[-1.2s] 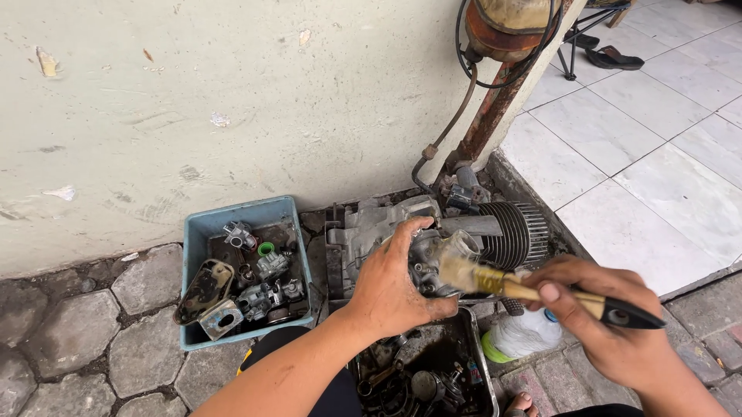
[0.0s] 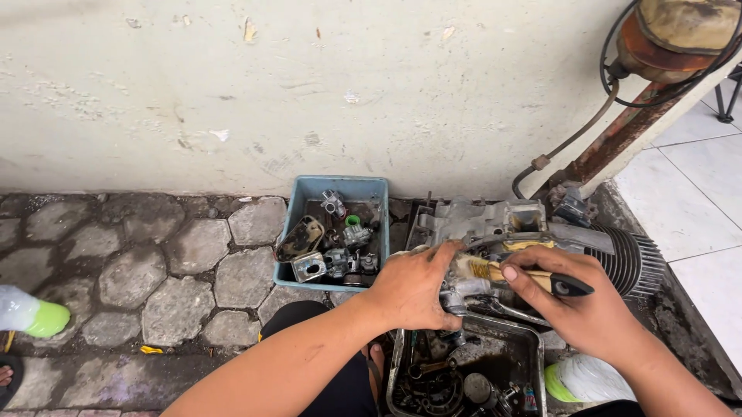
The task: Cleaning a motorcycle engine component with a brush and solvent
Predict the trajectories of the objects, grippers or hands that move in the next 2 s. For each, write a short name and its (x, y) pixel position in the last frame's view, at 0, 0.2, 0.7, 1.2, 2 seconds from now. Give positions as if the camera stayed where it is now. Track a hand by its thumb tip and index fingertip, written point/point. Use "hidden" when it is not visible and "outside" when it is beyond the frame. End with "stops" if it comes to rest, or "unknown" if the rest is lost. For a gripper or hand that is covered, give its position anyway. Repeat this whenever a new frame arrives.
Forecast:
paintbrush with black-tipped wooden handle: (523, 277) (513, 280) (515, 288) (584, 276) (641, 253)
grey metal carburetor: (457, 286) (450, 284) (441, 283) (479, 263) (527, 221)
left hand: (460, 326)/(460, 243) (451, 321)/(449, 240) (449, 318)/(445, 244) (471, 301)/(485, 231) (529, 195)/(519, 184)
right hand: (507, 275)/(504, 276) (495, 283)/(492, 274) (507, 290)/(500, 282) (584, 280)/(567, 267) (630, 274)/(633, 258)

